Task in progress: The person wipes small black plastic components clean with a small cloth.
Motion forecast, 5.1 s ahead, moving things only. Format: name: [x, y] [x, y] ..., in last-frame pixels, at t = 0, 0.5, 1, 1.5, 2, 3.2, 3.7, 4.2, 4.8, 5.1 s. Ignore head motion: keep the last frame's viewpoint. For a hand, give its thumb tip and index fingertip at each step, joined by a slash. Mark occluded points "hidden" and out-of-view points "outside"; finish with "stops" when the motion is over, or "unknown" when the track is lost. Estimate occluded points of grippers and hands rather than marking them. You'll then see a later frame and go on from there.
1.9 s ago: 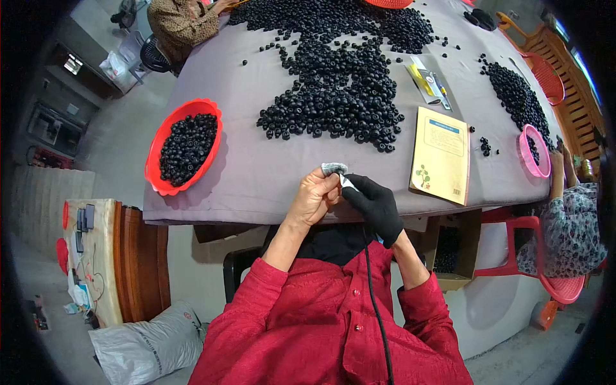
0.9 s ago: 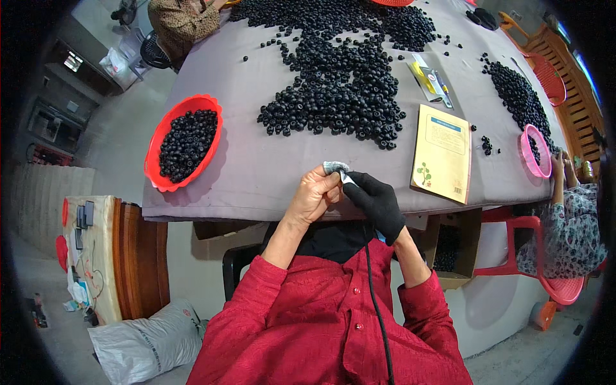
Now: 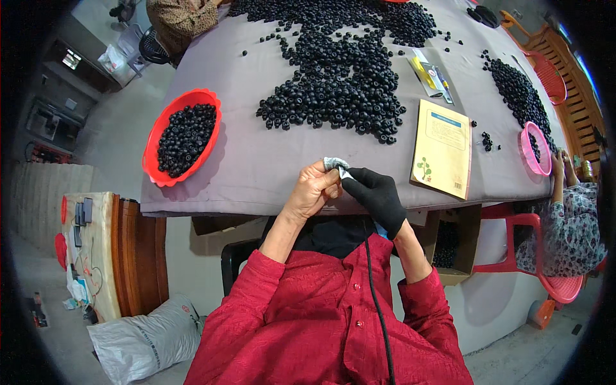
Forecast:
small white-handled trimming knife: [345, 174] [345, 178] [345, 172] [374, 157] [367, 159] [356, 167] [358, 167] [348, 175] stops
left hand: [337, 169]/[343, 169] [335, 170]/[342, 166] [334, 167]/[341, 163] [280, 158]/[281, 151] [266, 138]/[263, 129] [341, 159]/[343, 159] [336, 163]/[340, 161] [335, 167]/[341, 163] stops
right hand: [349, 181]/[344, 177] [347, 184]/[344, 181] [348, 180]/[344, 175] [373, 166]/[369, 156] [368, 164]/[361, 161] [355, 175]/[351, 168] [359, 175]/[355, 169] [348, 181]/[345, 171] stops

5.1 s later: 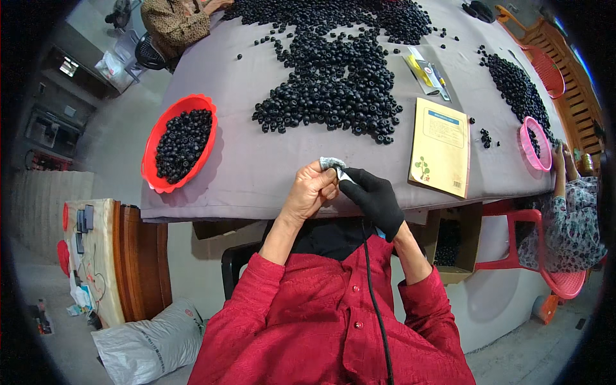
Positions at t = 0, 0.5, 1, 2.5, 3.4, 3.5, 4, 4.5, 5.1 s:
small white-handled trimming knife: [345, 176] [345, 174] [342, 179] [346, 178] [356, 164] stops
left hand: [334, 170]/[339, 169] [334, 170]/[339, 171] [331, 170]/[337, 168] [333, 170]/[340, 167] [205, 138]/[200, 136] [238, 139]/[236, 128] [340, 128]/[335, 114] [341, 159]/[343, 156] [334, 163]/[338, 162]
right hand: [347, 183]/[343, 172] [348, 180]/[344, 174] [345, 185]/[341, 175] [349, 185]/[344, 179] [355, 174]/[358, 161] [354, 175]/[357, 161] [354, 177]/[357, 161] [354, 175]/[356, 161] [361, 171]/[358, 165]

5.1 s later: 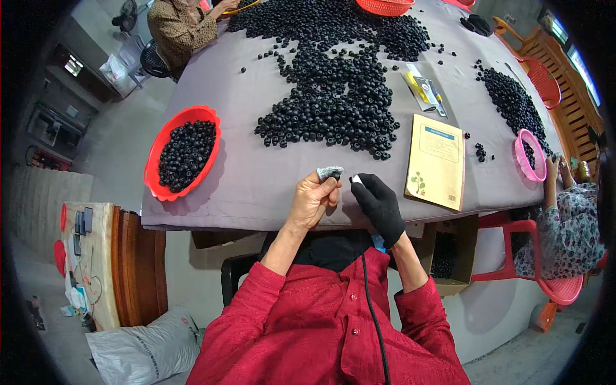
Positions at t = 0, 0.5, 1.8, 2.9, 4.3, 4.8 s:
small white-handled trimming knife: [356, 180] [345, 187] [344, 187] [345, 189] [402, 173] [406, 173]
left hand: [333, 177]/[338, 177] [335, 182]/[342, 177] [335, 185]/[341, 184] [335, 183]/[341, 179] [330, 150]/[328, 141] [334, 144]/[327, 135]
right hand: [359, 186]/[357, 179] [347, 195]/[344, 186] [346, 193]/[343, 185] [347, 196]/[343, 188] [412, 169]/[391, 162] [416, 168]/[394, 163]

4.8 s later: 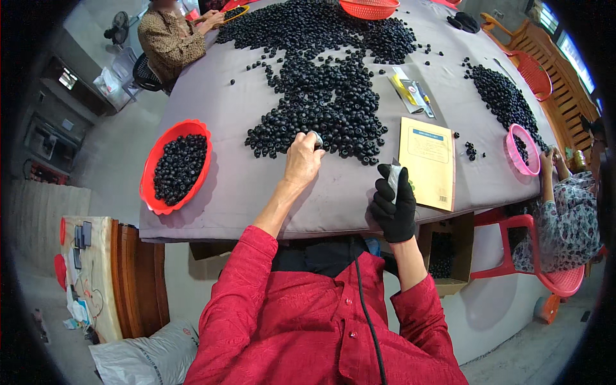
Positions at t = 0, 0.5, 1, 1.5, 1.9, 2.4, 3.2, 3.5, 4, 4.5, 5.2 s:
small white-handled trimming knife: [395, 177] [376, 186] [354, 181] [355, 185] [352, 185] [341, 194] [332, 199] stops
small black plastic component: hidden hidden [345, 191] [342, 192] [322, 184] [324, 188] [321, 191] stops
left hand: [323, 152]/[316, 144] [321, 158]/[319, 151] [346, 195]/[346, 184] [343, 197]/[342, 187] [323, 187]/[327, 180] [321, 190]/[326, 187] stops
right hand: [405, 172]/[382, 168] [385, 177]/[360, 181] [354, 186]/[348, 182] [347, 190]/[345, 185] [346, 191]/[346, 183] [341, 200]/[337, 193] [333, 206]/[331, 195] stops

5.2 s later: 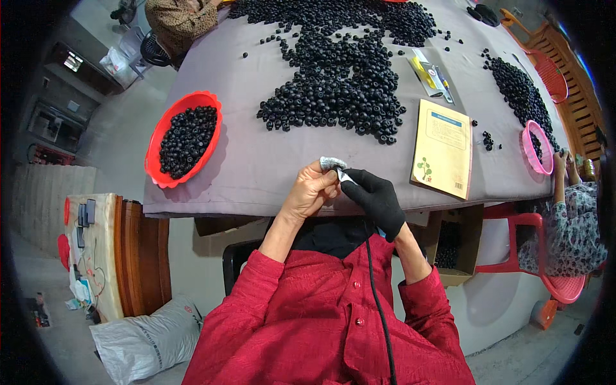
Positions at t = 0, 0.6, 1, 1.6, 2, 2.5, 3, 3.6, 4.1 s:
small white-handled trimming knife: [345, 176] [346, 174] [352, 169] [352, 171] [355, 168] [366, 167] [356, 169] [349, 174] [346, 174]
small black plastic component: hidden hidden hidden hidden [303, 138] [351, 173] [344, 166] [341, 166] [339, 167]
left hand: [335, 171]/[341, 166] [330, 171]/[336, 166] [192, 137]/[190, 133] [297, 127]/[284, 120] [305, 140]/[304, 141] [352, 174]/[356, 177] [342, 169]/[345, 164] stops
right hand: [347, 185]/[343, 175] [348, 182]/[344, 172] [353, 179]/[352, 168] [353, 180]/[352, 169] [355, 178]/[354, 167] [357, 171]/[358, 160] [358, 175]/[356, 167] [350, 184]/[348, 172] [350, 182]/[346, 174]

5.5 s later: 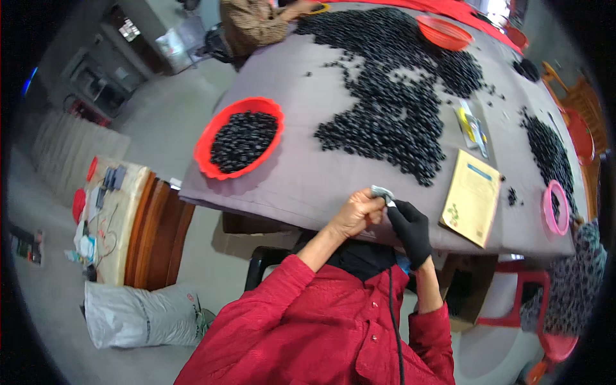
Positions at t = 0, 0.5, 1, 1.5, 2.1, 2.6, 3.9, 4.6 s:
small black plastic component: [385, 197] [367, 194] hidden hidden hidden hidden hidden hidden
left hand: [382, 200]/[387, 198] [365, 196]/[368, 194] [280, 157]/[277, 148] [275, 285]/[277, 274] [245, 332]/[252, 326] [257, 357]/[272, 327] [244, 361]/[264, 340] [251, 360]/[276, 334]

